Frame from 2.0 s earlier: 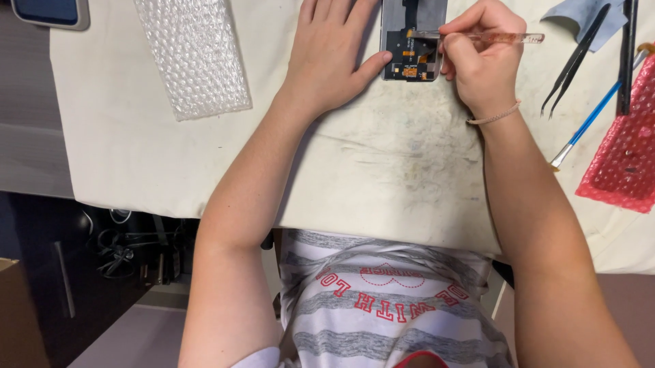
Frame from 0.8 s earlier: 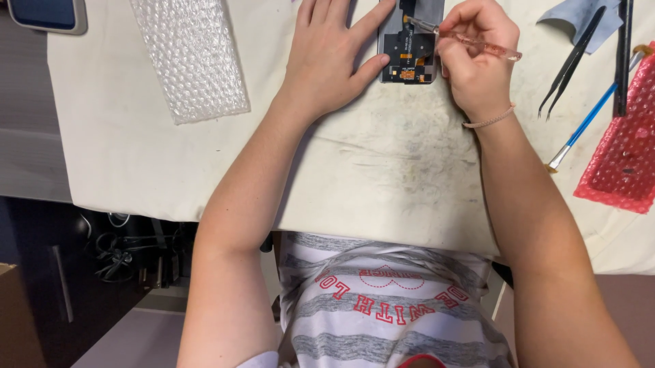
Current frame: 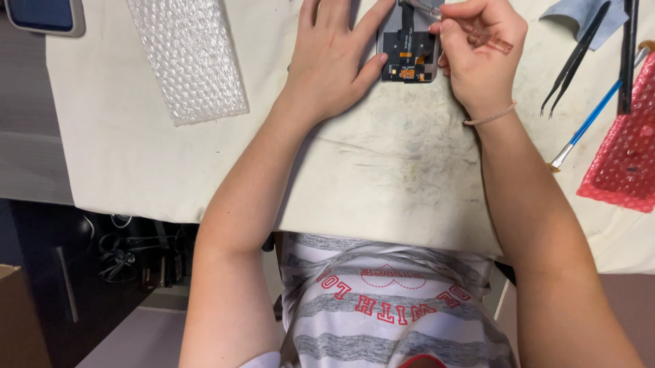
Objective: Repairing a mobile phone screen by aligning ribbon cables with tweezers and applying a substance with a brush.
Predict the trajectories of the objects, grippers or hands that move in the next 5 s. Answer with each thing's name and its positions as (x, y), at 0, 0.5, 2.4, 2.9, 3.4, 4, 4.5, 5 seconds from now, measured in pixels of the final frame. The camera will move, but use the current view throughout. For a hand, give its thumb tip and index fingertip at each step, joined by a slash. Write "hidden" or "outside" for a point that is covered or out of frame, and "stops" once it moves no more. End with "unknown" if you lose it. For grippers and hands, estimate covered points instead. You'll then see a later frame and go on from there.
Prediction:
phone screen with orange ribbon cable: (409, 37) (409, 37) hidden (405, 56) (398, 52) (397, 61) stops
small brush with clear pink patterned handle: (457, 24) (460, 29) (489, 16) (513, 34) (441, 95) (448, 90) stops
left hand: (386, 55)/outside (382, 54)/(403, 7) unknown
right hand: (448, 21)/(447, 18) (454, 22)/(451, 18) outside (487, 8)/(482, 4) (424, 93)/(411, 87) (427, 87)/(415, 84) (431, 85)/(419, 82) (431, 88)/(420, 88)

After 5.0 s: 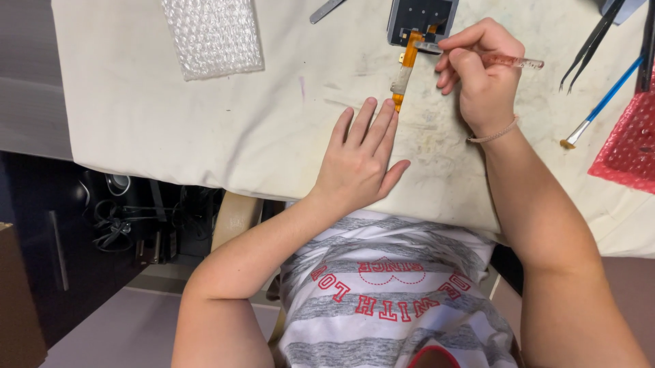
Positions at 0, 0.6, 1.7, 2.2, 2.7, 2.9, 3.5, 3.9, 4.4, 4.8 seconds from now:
small brush with clear pink patterned handle: (477, 55) (469, 73) (458, 84) (458, 86) (460, 83) (460, 84) (458, 94) stops
right hand: (455, 50)/(444, 49) (451, 72)/(436, 72) (438, 87)/(421, 90) (438, 90)/(422, 92) (442, 88)/(424, 90) (441, 91)/(424, 92) (442, 99)/(423, 102) (438, 105)/(418, 105) stops

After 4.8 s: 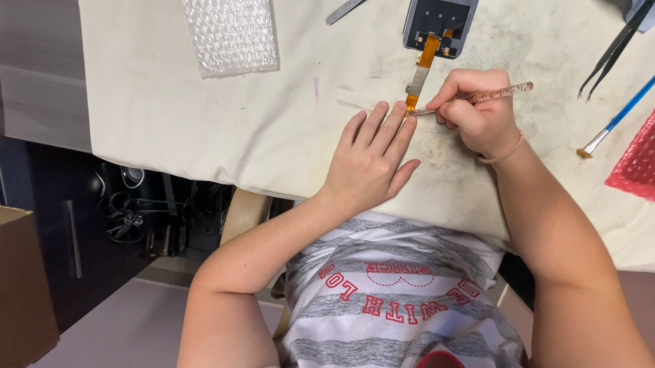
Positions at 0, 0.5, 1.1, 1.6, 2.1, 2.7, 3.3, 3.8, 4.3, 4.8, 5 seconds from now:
small brush with clear pink patterned handle: (470, 100) (475, 90) (499, 60) (493, 45) (481, 52) (524, 43) (512, 56) stops
left hand: (419, 160)/(412, 120) (419, 160)/(411, 119) (424, 152)/(414, 119) (431, 74)/(442, 31) (441, 61)/(448, 37) (446, 71)/(442, 49) (432, 129)/(438, 52) (417, 141)/(441, 53) (438, 107)/(450, 35) (448, 87)/(446, 40) (454, 84)/(441, 44)
right hand: (453, 108)/(432, 108) (458, 91)/(440, 91) (488, 51)/(477, 48) (482, 48)/(472, 28) (483, 49)/(459, 47) (506, 21)/(493, 12) (476, 40)/(465, 38) (474, 49)/(460, 47) stops

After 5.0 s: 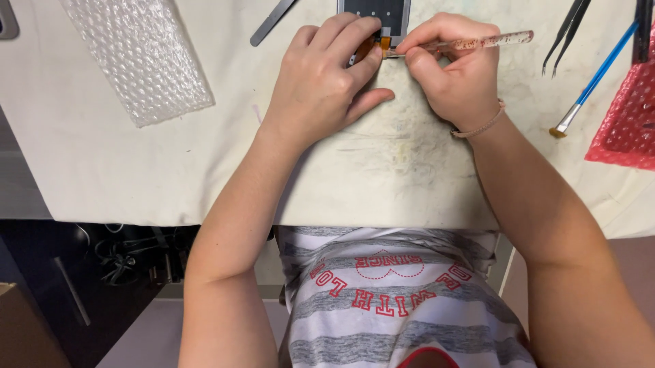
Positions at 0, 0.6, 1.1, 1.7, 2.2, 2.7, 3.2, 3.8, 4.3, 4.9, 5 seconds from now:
phone screen with orange ribbon cable: (374, 16) (374, 15) (371, 3) outside outside outside outside outside (405, 2) (391, 16) (395, 23)
small brush with clear pink patterned handle: (458, 46) (453, 41) (475, 3) (482, 2) stops
blue-handled brush: (608, 62) (608, 62) (608, 62) (608, 62) (608, 62) (608, 62) (608, 62) (624, 59) outside (576, 35) (552, 45)
left hand: (398, 92)/(375, 51) (398, 89)/(373, 58) (396, 110)/(382, 56) (355, 214)/(350, 147) (378, 238)/(364, 160) (370, 228)/(360, 162) (363, 102)/(331, 38) (389, 57)/(409, 50) (391, 44)/(403, 24) (395, 79)/outside (395, 78)/outside
right hand: (415, 47)/(399, 49) (416, 34)/(402, 38) (449, 29)/(474, 72) (576, 283)/(634, 286) (569, 270)/(632, 287) (560, 282)/(620, 291) (576, 296)/(626, 302) (564, 126)/(589, 135) (629, 213)/(616, 211) (476, 31)/(417, 55) (451, 24)/(417, 45)

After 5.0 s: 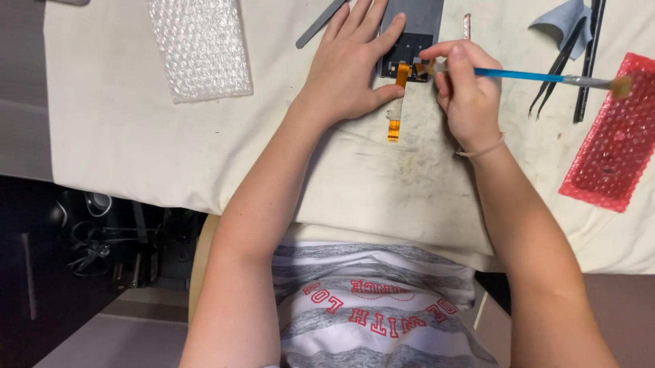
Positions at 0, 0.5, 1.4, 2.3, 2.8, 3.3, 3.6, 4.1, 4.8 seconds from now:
blue-handled brush: (527, 76) (482, 93) (476, 83) (475, 100) (471, 87) (472, 91) (472, 101) (473, 104) (478, 106)
left hand: (403, 89)/(404, 13) (403, 90)/(404, 10) (398, 97)/(403, 13) (394, 125)/(401, 17) (394, 123)/(397, 22) (390, 121)/(401, 11) (390, 122)/(400, 17) (390, 118)/(402, 22) (385, 115)/(402, 23)
right hand: (458, 43)/(428, 59) (457, 63)/(457, 57) (431, 75)/(436, 74) (432, 99)/(432, 96) (433, 73)/(439, 69) (433, 80)/(437, 78) (429, 92)/(433, 91) (425, 101)/(429, 100) (429, 112)/(431, 112)

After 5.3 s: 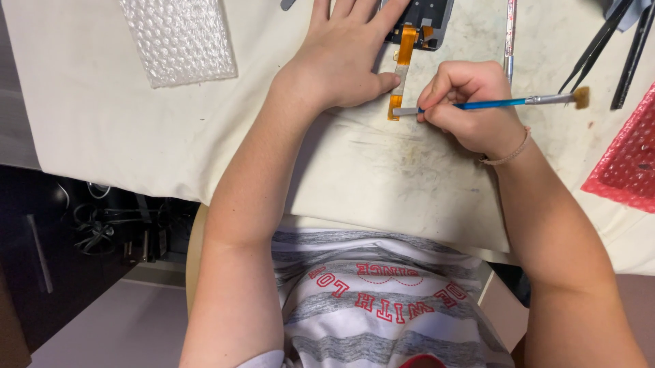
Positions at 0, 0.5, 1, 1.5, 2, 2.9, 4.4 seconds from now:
blue-handled brush: (490, 104) (491, 101) (489, 92) (489, 73) (524, 59) (518, 73) (509, 80)
left hand: (398, 82)/outside (398, 83)/outside (396, 98)/outside (394, 100)/outside (397, 95)/(437, 16) (388, 86)/(425, 55) (388, 91)/(421, 15)
right hand: (433, 108)/(433, 112) (436, 107)/(437, 109) (436, 85)/(442, 85) (440, 57)/(446, 57) (478, 35)/(488, 29) (465, 53)/(470, 49) (465, 54)/(470, 53)

